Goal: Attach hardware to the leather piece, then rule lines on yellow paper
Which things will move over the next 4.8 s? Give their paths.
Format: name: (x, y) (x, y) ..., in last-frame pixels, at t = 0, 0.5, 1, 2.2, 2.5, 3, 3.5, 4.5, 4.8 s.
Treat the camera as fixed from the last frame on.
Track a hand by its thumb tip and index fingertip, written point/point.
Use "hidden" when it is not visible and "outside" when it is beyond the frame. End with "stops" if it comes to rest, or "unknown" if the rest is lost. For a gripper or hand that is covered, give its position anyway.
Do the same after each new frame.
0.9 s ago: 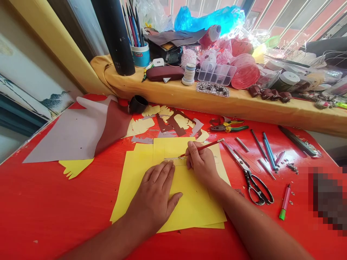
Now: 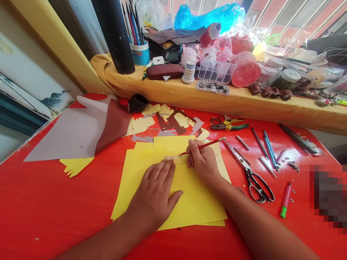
red pencil: (202, 147) (203, 146) (203, 147) (228, 193) (242, 214) (237, 216) (263, 200) (263, 202) (268, 205)
clear plastic ruler: (185, 160) (185, 160) (185, 159) (188, 175) (194, 185) (198, 191) (235, 178) (233, 176) (235, 180)
small yellow paper sheet with pencil lines: (178, 174) (178, 174) (178, 174) (178, 174) (178, 174) (178, 174) (175, 156) (171, 131) (177, 172)
left hand: (181, 187)/(177, 165) (181, 188)/(177, 165) (181, 188)/(176, 165) (170, 179)/(173, 172) (171, 182)/(171, 179) (183, 177)/(177, 169) (178, 140)/(175, 132) (165, 121)/(160, 120) (164, 160)/(155, 147)
right hand: (188, 140)/(187, 154) (189, 138)/(188, 153) (189, 139)/(188, 153) (214, 183)/(204, 180) (229, 202)/(216, 194) (227, 209)/(214, 202) (254, 186)/(239, 189) (253, 188)/(237, 190) (258, 189)/(240, 188)

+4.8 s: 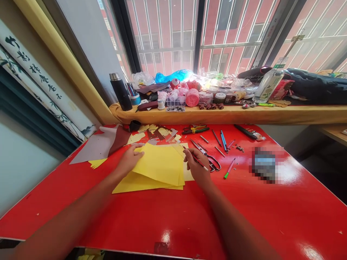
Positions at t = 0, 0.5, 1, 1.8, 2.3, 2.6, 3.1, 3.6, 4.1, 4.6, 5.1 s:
red pencil: (195, 159) (190, 162) (181, 171) (188, 165) (187, 166) (185, 163) (181, 163) stops
clear plastic ruler: (177, 149) (169, 151) (157, 163) (162, 167) (163, 166) (161, 165) stops
left hand: (146, 151)/(143, 147) (141, 159)/(140, 153) (145, 166)/(146, 152) (147, 164)/(149, 166) (152, 177)/(157, 173) (151, 177)/(157, 172) (151, 178)/(158, 171) (151, 179)/(158, 171) stops
right hand: (185, 149)/(184, 155) (178, 155)/(180, 161) (170, 164)/(172, 170) (178, 157)/(179, 161) (178, 158)/(177, 162) (177, 157)/(176, 157) (174, 159)/(172, 158) stops

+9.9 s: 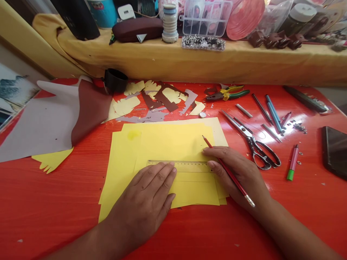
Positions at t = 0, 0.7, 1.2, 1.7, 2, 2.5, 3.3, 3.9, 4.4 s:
red pencil: (228, 170) (233, 170) (234, 171) (213, 158) (230, 152) (228, 153) (226, 153) stops
right hand: (210, 160)/(203, 154) (215, 158)/(207, 155) (207, 156)/(199, 149) (192, 145)/(187, 150) (212, 136)/(205, 142) (210, 136)/(203, 142) (209, 137)/(202, 143) (207, 137)/(201, 143) (206, 139)/(200, 145)

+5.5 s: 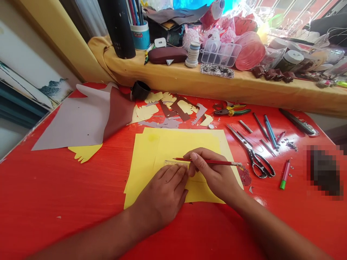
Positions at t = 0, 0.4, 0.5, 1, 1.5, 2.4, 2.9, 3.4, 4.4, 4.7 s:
red pencil: (207, 161) (198, 161) (197, 161) (197, 161) (198, 162) (238, 165) (251, 168) (256, 169) (259, 170) (259, 171)
clear plastic ruler: (188, 165) (183, 165) (183, 165) (183, 165) (185, 166) (193, 168) stops
right hand: (191, 153)/(186, 163) (184, 154)/(184, 168) (183, 154)/(184, 168) (183, 155)/(183, 168) (184, 155)/(190, 171) (222, 156)/(218, 169) (234, 157)/(228, 171) (239, 158)/(232, 172) (242, 160)/(234, 173) (242, 160)/(235, 173)

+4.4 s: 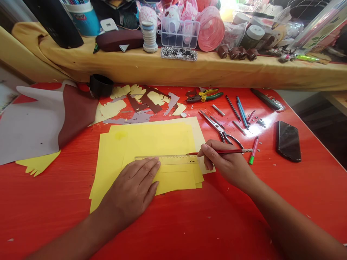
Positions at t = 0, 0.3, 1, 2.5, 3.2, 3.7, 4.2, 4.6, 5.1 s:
red pencil: (220, 152) (220, 152) (210, 151) (194, 158) (181, 168) (182, 165) (185, 167) (191, 167) (196, 166)
clear plastic ruler: (166, 160) (166, 160) (167, 164) (164, 177) (163, 168) (161, 163) (162, 163) (165, 170) (162, 170)
small yellow paper sheet with pencil lines: (159, 153) (159, 153) (159, 153) (157, 153) (150, 148) (159, 154) stops
left hand: (155, 180)/(164, 164) (155, 180)/(163, 164) (156, 180)/(163, 164) (136, 152)/(130, 147) (145, 121)/(155, 109) (154, 136)/(156, 129) (153, 164)/(147, 158) (148, 176)/(145, 174) (143, 175)/(143, 176)
right hand: (202, 144)/(201, 158) (203, 144)/(202, 158) (193, 143)/(190, 152) (185, 158)/(179, 156) (173, 177)/(167, 165) (179, 166)/(169, 163) (178, 169)/(170, 163) (184, 163)/(176, 163) (186, 160)/(180, 160)

